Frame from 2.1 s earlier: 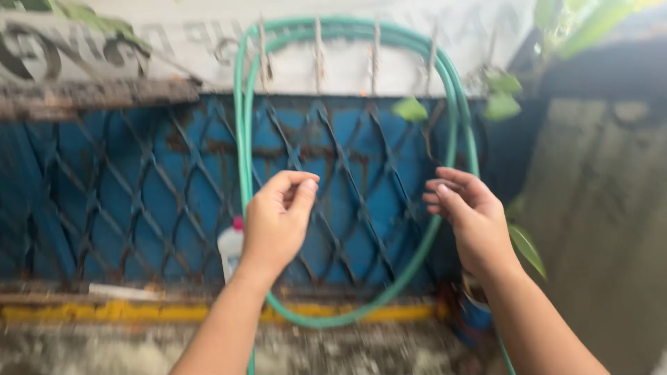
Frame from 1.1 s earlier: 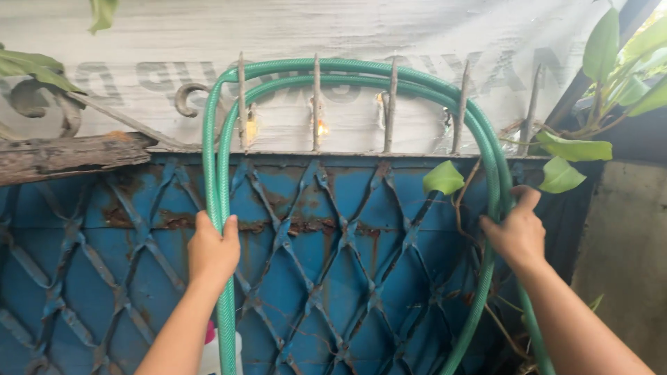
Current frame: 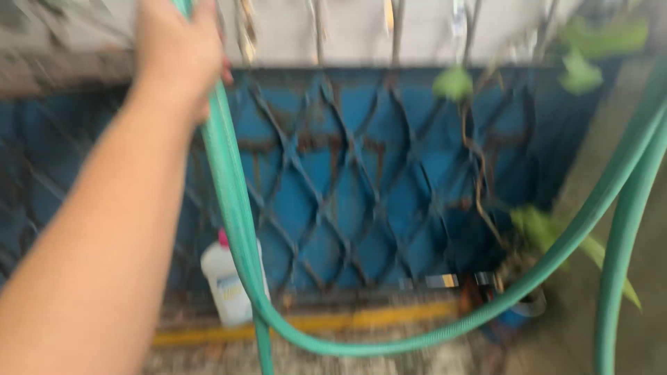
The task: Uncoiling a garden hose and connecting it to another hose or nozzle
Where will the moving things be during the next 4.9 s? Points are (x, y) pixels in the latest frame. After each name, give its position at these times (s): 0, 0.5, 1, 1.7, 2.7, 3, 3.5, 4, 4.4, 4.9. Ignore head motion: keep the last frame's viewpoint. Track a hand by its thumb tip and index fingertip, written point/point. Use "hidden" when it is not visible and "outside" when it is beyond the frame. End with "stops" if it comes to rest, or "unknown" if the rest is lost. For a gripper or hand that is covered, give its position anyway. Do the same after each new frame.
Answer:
green garden hose: (344, 349) outside hidden hidden hidden hidden hidden hidden hidden hidden
left hand: (200, 5)/(203, 16) (8, 210)/(21, 223) unknown

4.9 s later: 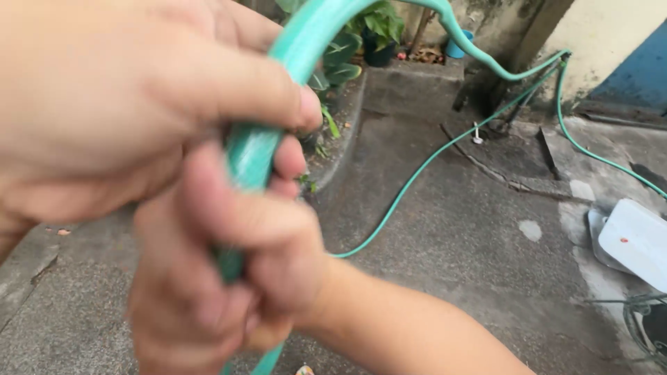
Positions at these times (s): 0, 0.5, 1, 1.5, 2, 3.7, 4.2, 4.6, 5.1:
green garden hose: (297, 57) (292, 128) (370, 171) (460, 73) (555, 104) outside outside (518, 9) (551, 16)
left hand: (313, 103)/(295, 110) (234, 180)/(243, 150) (291, 194)/(295, 193) (422, 126)/(413, 129) (483, 162)/(485, 145) (474, 2)/outside unknown
right hand: (193, 172)/(208, 301) (252, 175)/(258, 158) (329, 183)/(334, 181) (449, 133)/(422, 137) outside (560, 48)/(548, 66) (554, 38)/(529, 62) (576, 42)/(574, 42) (656, 7)/(648, 10)

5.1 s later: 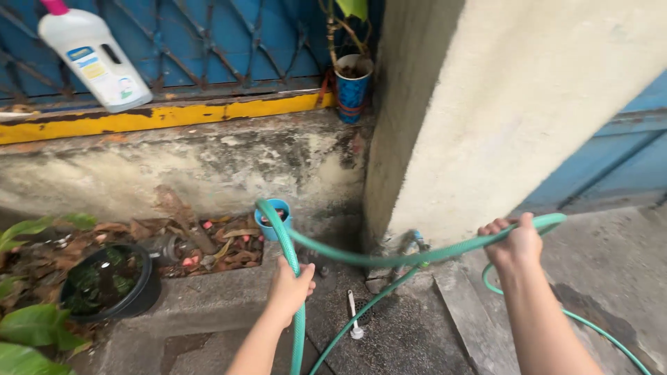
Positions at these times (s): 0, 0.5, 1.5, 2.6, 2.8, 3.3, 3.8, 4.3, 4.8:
green garden hose: (360, 260) outside hidden hidden hidden hidden hidden hidden hidden
left hand: (310, 265)/(299, 267) (326, 371)/(310, 361) unknown
right hand: (525, 210)/(515, 223) (431, 317)/(441, 331) unknown

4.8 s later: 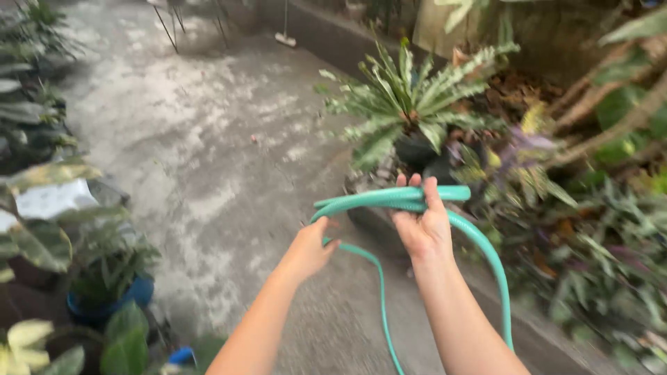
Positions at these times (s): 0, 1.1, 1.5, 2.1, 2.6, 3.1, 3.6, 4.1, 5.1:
green garden hose: (375, 199) (262, 99) (254, 102) (257, 88) (249, 56) (211, 80) (178, 83) (160, 47) (137, 35)
left hand: (337, 243)/(337, 226) (244, 121)/(247, 113) (259, 87)/(255, 85) (276, 73)/(277, 71) (251, 99)/(243, 107) (211, 75)/(214, 79) (173, 74)/(177, 77) (154, 44)/(153, 44) (134, 32)/(145, 44)
right hand: (432, 180)/(424, 179) (273, 103)/(271, 103) (278, 94)/(282, 95) (291, 76)/(286, 83) (254, 51)/(250, 59) (206, 84)/(210, 86) (170, 90)/(175, 96) (156, 45)/(168, 52) (121, 37)/(130, 38)

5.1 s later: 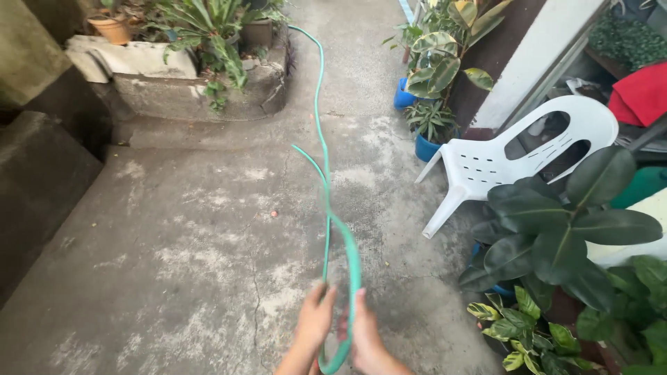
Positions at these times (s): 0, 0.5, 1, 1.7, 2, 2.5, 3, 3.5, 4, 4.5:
green garden hose: (339, 224) outside outside outside outside outside outside outside hidden hidden
left hand: (335, 287)/(326, 283) outside outside outside outside outside outside unknown
right hand: (364, 290)/(345, 313) (416, 370)/outside outside outside outside outside outside unknown

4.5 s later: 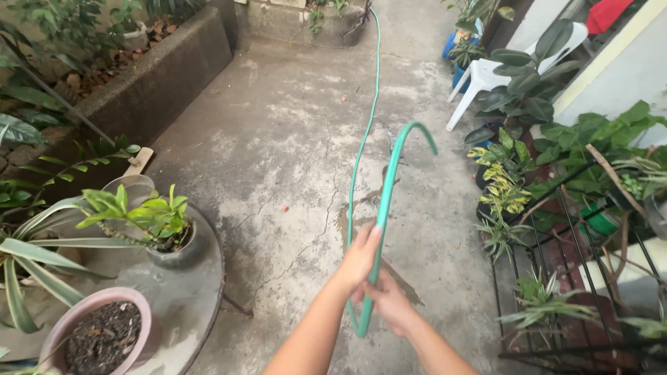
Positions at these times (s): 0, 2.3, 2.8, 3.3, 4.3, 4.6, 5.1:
green garden hose: (384, 208) outside outside outside hidden hidden hidden
left hand: (378, 227)/(376, 220) outside unknown
right hand: (360, 280)/(359, 272) outside outside outside outside outside unknown

